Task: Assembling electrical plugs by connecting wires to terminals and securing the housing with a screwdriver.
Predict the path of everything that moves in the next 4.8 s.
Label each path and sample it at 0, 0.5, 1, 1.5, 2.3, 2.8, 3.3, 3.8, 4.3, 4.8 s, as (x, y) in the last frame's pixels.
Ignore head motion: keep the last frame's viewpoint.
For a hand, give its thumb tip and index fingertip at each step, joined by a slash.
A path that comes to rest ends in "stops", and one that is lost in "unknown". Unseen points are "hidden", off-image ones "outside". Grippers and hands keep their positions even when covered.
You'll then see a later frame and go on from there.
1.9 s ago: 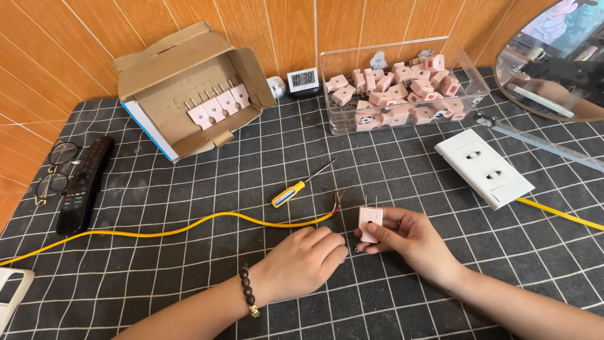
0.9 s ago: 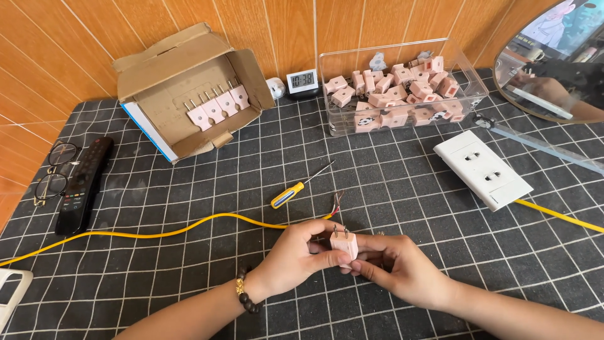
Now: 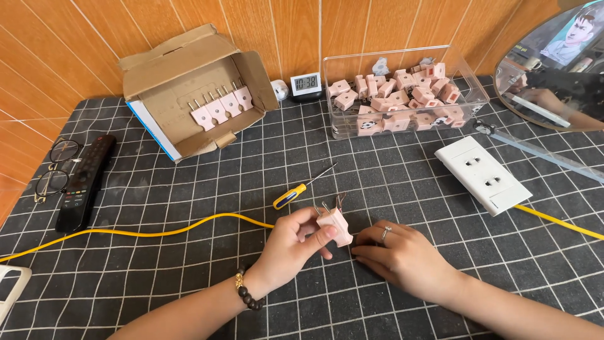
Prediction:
pink two-pin plug: (334, 227) (352, 256) (348, 247) (390, 201) (389, 200) (386, 204) (383, 204) (382, 205) stops
yellow and blue screwdriver: (300, 189) (300, 189) (300, 189) (301, 188) (335, 234) (332, 232) (330, 228) (334, 224) (331, 229) (325, 221)
left hand: (334, 231)/(340, 221) (353, 266)/(351, 249) (349, 255)/(344, 237) (294, 201)/(301, 181) (330, 249)/(324, 232) (329, 242)/(326, 241) (332, 241)/(332, 212) (334, 240)/(334, 222) (335, 248)/(337, 232) (324, 231)/(325, 217)
right hand: (358, 258)/(354, 252) (360, 245)/(357, 252) (365, 258)/(348, 243) (388, 212)/(385, 203) (391, 214)/(389, 200) (386, 219)/(388, 210) (382, 220)/(386, 209) stops

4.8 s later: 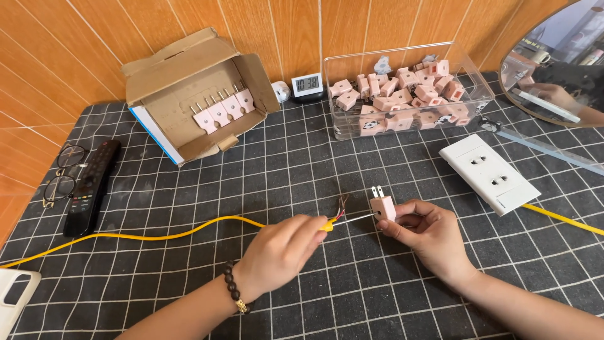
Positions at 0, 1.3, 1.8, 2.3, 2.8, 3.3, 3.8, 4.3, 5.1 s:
pink two-pin plug: (383, 210) (394, 200) (396, 202) (401, 204) (404, 212) (399, 214) (387, 220) (379, 222) (382, 216)
yellow and blue screwdriver: (327, 226) (331, 232) (333, 233) (332, 233) (340, 255) (333, 243) (327, 251) (326, 251) (331, 247)
left hand: (326, 235)/(326, 222) (328, 246)/(332, 222) (324, 233)/(335, 244) (332, 248)/(330, 226) (340, 249)/(357, 272) (343, 250)/(351, 246) (335, 257)/(323, 253) (334, 253)/(317, 259) (336, 252)/(324, 247)
right hand: (384, 226)/(387, 216) (394, 217)/(387, 200) (393, 220)/(402, 208) (396, 223)/(407, 213) (398, 233)/(417, 223) (394, 231)/(412, 223) (387, 235)/(396, 228) (378, 239)/(385, 234) (382, 234)/(389, 225)

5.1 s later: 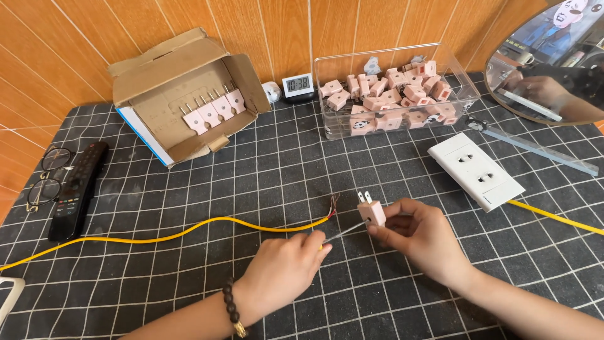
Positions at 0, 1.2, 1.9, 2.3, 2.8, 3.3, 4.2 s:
pink two-pin plug: (372, 214) (388, 202) (385, 205) (383, 207) (382, 207) (384, 207) (376, 214)
yellow and blue screwdriver: (322, 246) (320, 225) (318, 228) (319, 229) (318, 229) (317, 229) (316, 239)
left hand: (327, 250)/(316, 246) (318, 235)/(327, 220) (310, 232)/(322, 220) (308, 232)/(319, 223) (313, 238)/(323, 237) (308, 233)/(316, 223) (320, 242)/(319, 238)
right hand: (373, 232)/(379, 223) (386, 224)/(398, 208) (384, 225)/(394, 210) (381, 226)/(389, 213) (381, 226)/(389, 214) (383, 229)/(392, 213) (375, 234)/(382, 222)

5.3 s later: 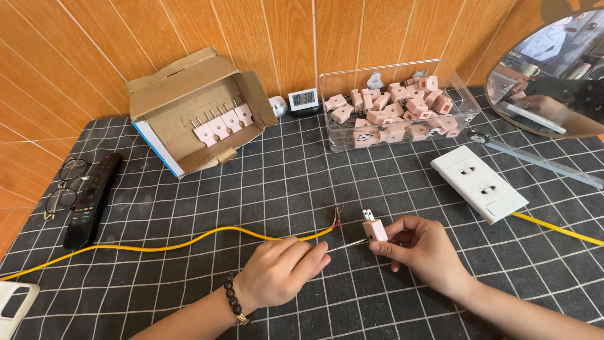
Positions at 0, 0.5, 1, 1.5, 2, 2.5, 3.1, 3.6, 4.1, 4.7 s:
pink two-pin plug: (375, 230) (373, 232) (382, 221) (388, 222) (383, 226) (362, 260) hidden hidden hidden (192, 142)
yellow and blue screwdriver: (323, 252) (324, 251) (319, 242) (319, 240) (319, 248) (323, 256) stops
left hand: (329, 258)/(322, 247) (330, 258)/(321, 250) (316, 238)/(314, 235) (314, 232)/(322, 246) (319, 246)/(325, 241) (338, 270)/(336, 237) (233, 151)/(214, 123) (187, 133)/(187, 130) (222, 146)/(219, 141) (350, 100)/(350, 93)
right hand: (372, 247)/(383, 244) (375, 236)/(381, 240) (383, 239)/(389, 228) (385, 244)/(392, 230) (382, 247)/(390, 236) (367, 274)/(367, 257) (361, 282)/(351, 267) (360, 289)/(351, 278) (357, 291)/(348, 281) (362, 289)/(354, 283)

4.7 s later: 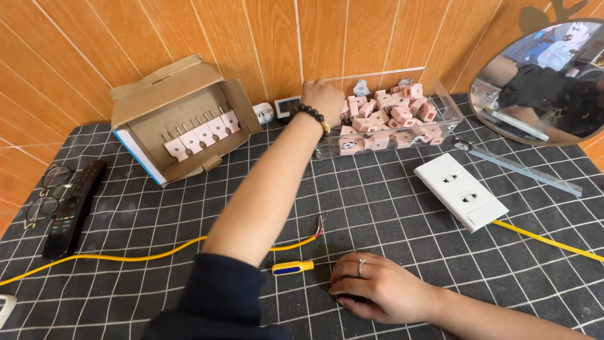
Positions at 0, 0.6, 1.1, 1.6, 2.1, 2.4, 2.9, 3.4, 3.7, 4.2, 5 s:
yellow and blue screwdriver: (305, 265) (305, 265) (305, 265) (305, 265) (305, 265) (304, 271) (300, 240) (297, 242) (301, 247) (298, 245) (300, 242)
pink two-pin plug: hidden hidden (348, 181) (358, 237) (357, 239) (364, 229) (374, 215) (373, 226) (371, 227) (363, 230) (369, 229)
yellow cable with stripped wire ends: (176, 250) (176, 250) (176, 250) (175, 250) (174, 219) (173, 243) (168, 250) stops
left hand: (335, 108)/(336, 101) (331, 103)/(334, 106) (339, 166)/(347, 156) (279, 248)/(275, 259) (263, 195)/(260, 182) (306, 301)/(316, 262) (301, 251)/(303, 232) (296, 248)/(299, 236) (299, 253)/(304, 242) (293, 248)/(302, 245) (294, 251)/(303, 230)
right hand: (338, 301)/(331, 294) (338, 298)/(332, 292) (355, 257)/(365, 209) (362, 244)/(361, 221) (358, 244)/(353, 225) (371, 231)/(356, 213) (389, 214)/(367, 200) (377, 229)/(360, 206) (376, 225)/(355, 216) (375, 229)/(354, 213) (371, 240)/(363, 209)

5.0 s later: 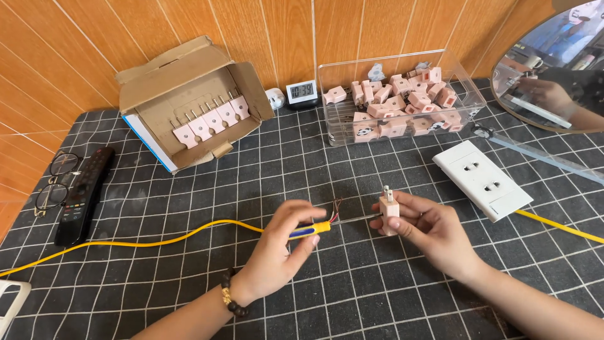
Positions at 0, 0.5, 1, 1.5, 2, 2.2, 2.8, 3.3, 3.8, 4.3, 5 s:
yellow and blue screwdriver: (321, 227) (320, 227) (313, 233) (310, 237) (316, 236) (314, 235) (317, 233) (322, 239) (321, 244) (318, 234) (316, 240)
pink two-pin plug: (389, 214) (389, 216) (382, 225) (379, 231) (385, 224) (382, 226) (386, 218) (385, 216) (384, 216) (387, 216) (384, 222)
left hand: (314, 236)/(324, 215) (314, 235)/(324, 218) (302, 226)/(317, 219) (298, 226)/(311, 226) (319, 245)/(323, 226) (306, 231)/(318, 226) (320, 246)/(325, 223) (318, 248)/(323, 234) (324, 257)/(329, 235) (315, 245)/(325, 224) (305, 238)/(318, 224)
right hand: (392, 225)/(383, 194) (391, 231)/(387, 194) (386, 237)/(378, 203) (383, 245)/(374, 209) (386, 236)/(380, 203) (386, 239)/(379, 206) (389, 228)/(380, 198) (399, 217)/(374, 196) (392, 223)/(375, 199) (392, 227)/(386, 197) (389, 233)/(383, 201)

